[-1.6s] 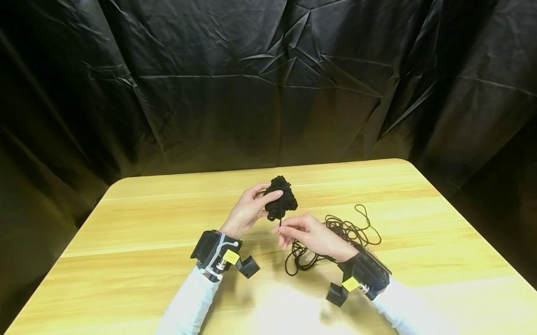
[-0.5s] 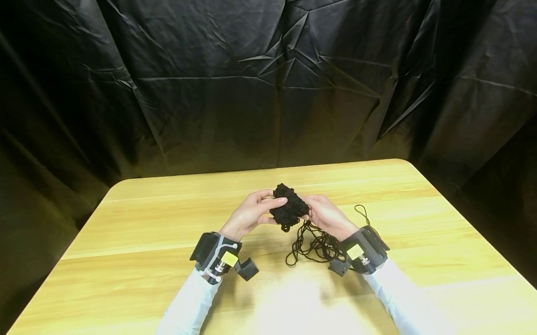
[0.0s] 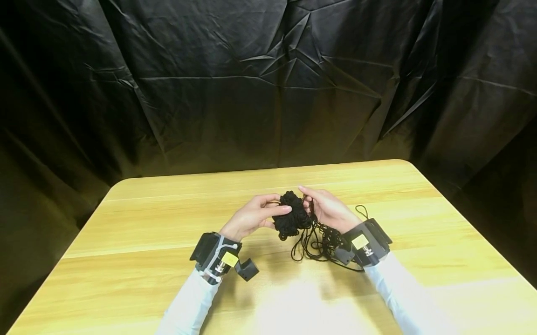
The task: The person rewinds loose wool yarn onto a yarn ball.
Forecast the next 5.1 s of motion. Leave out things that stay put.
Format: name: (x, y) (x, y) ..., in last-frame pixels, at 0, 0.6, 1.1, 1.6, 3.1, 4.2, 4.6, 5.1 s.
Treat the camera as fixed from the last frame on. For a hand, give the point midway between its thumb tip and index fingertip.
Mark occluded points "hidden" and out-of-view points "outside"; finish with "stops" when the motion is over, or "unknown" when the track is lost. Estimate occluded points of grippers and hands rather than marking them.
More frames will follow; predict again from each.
black yarn ball: (291, 215) (288, 220) (288, 208) (283, 200) (288, 221) (277, 200) (282, 210) (284, 220)
loose black yarn: (321, 242) (337, 235) (331, 242) (330, 245) (331, 237) (331, 245) (323, 246) (325, 241)
left hand: (281, 205) (278, 207) (278, 200) (272, 193) (282, 213) (266, 188) (275, 201) (279, 210)
right hand: (297, 192) (323, 181) (295, 194) (285, 222) (286, 192) (278, 231) (282, 218) (285, 200)

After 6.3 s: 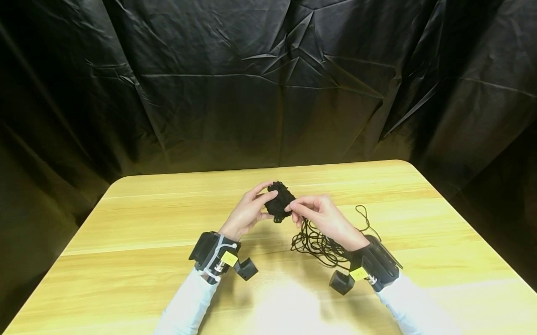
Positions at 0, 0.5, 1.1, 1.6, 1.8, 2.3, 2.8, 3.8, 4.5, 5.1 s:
black yarn ball: (280, 201) (282, 203) (284, 214) (289, 224) (290, 228) (289, 221) (282, 199) (284, 207) (293, 209) (281, 194)
left hand: (271, 188) (274, 190) (277, 203) (282, 213) (283, 216) (282, 213) (272, 192) (277, 199) (281, 205) (267, 193)
right hand: (282, 210) (274, 228) (288, 224) (288, 209) (287, 206) (288, 201) (285, 219) (280, 199) (287, 202) (277, 219)

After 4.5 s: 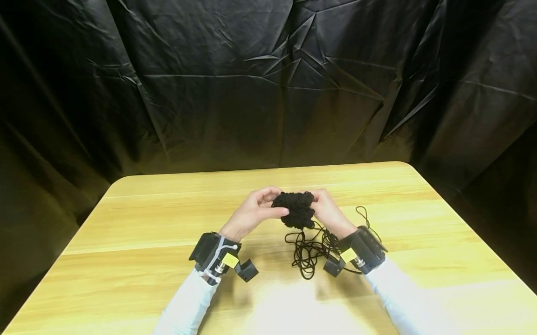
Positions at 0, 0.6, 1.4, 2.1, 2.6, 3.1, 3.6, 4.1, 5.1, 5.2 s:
black yarn ball: (294, 209) (282, 194) (291, 207) (294, 204) (283, 190) (283, 190) (285, 198) (292, 202) (282, 190) (283, 192)
left hand: (282, 205) (268, 193) (281, 201) (282, 202) (270, 189) (269, 189) (277, 191) (281, 196) (269, 186) (271, 188)
right hand: (288, 203) (278, 219) (294, 189) (289, 203) (270, 216) (276, 210) (289, 187) (294, 183) (282, 209) (285, 205)

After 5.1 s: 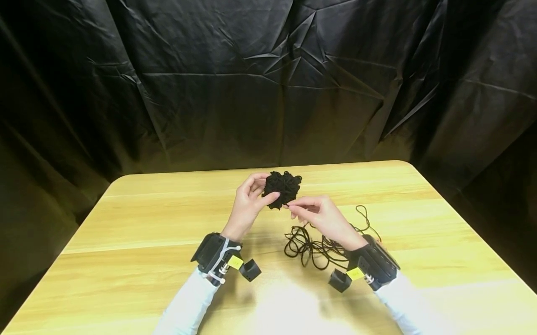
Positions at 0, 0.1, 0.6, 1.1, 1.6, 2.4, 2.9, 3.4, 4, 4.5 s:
black yarn ball: (282, 189) (283, 191) (290, 202) (294, 204) (287, 192) (288, 201) (297, 207) (287, 192) (283, 191) (289, 203)
loose black yarn: (317, 248) (317, 248) (319, 242) (313, 241) (316, 246) (325, 239) (316, 246) (313, 249) (316, 249) (324, 238)
left hand: (269, 185) (271, 187) (280, 197) (282, 198) (273, 188) (282, 195) (286, 201) (273, 188) (269, 187) (283, 196)
right hand: (282, 208) (285, 204) (294, 183) (290, 198) (279, 217) (285, 197) (294, 187) (286, 209) (273, 217) (286, 193)

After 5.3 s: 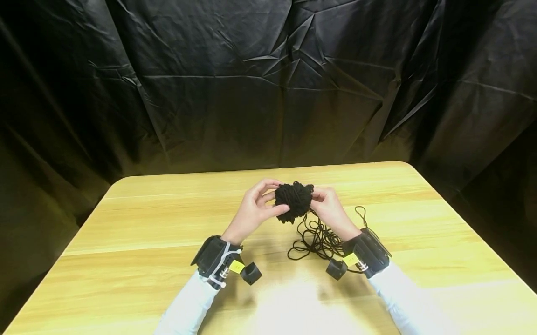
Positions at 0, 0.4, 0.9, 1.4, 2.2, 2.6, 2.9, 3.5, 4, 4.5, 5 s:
black yarn ball: (293, 201) (282, 189) (280, 189) (287, 199) (288, 196) (281, 187) (278, 186) (285, 198) (293, 212) (292, 206) (282, 193)
loose black yarn: (318, 238) (317, 243) (318, 245) (318, 241) (315, 243) (308, 248) stops
left hand: (280, 197) (269, 186) (267, 187) (279, 192) (278, 196) (270, 188) (267, 188) (279, 195) (287, 210) (283, 204) (273, 192)
right hand: (295, 200) (283, 211) (277, 214) (288, 187) (291, 201) (274, 215) (275, 212) (293, 177) (290, 181) (286, 202) (279, 216)

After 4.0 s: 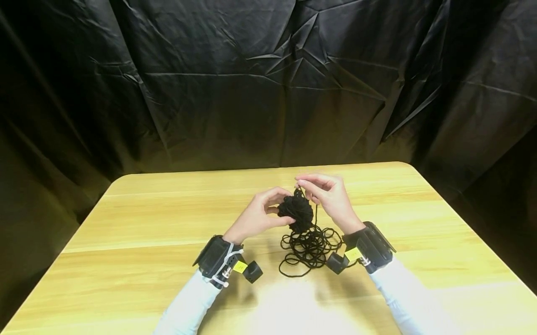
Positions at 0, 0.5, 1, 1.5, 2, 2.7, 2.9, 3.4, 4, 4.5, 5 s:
black yarn ball: (295, 212) (295, 206) (284, 193) (280, 189) (286, 199) (294, 208) (292, 202) (283, 192) (286, 199) (296, 211) (289, 199)
left hand: (289, 209) (285, 204) (275, 191) (271, 188) (280, 197) (287, 206) (283, 200) (274, 191) (279, 197) (290, 208) (280, 198)
right hand: (293, 181) (288, 201) (281, 216) (283, 213) (294, 193) (296, 189) (294, 200) (282, 219) (297, 194) (298, 185) (293, 204)

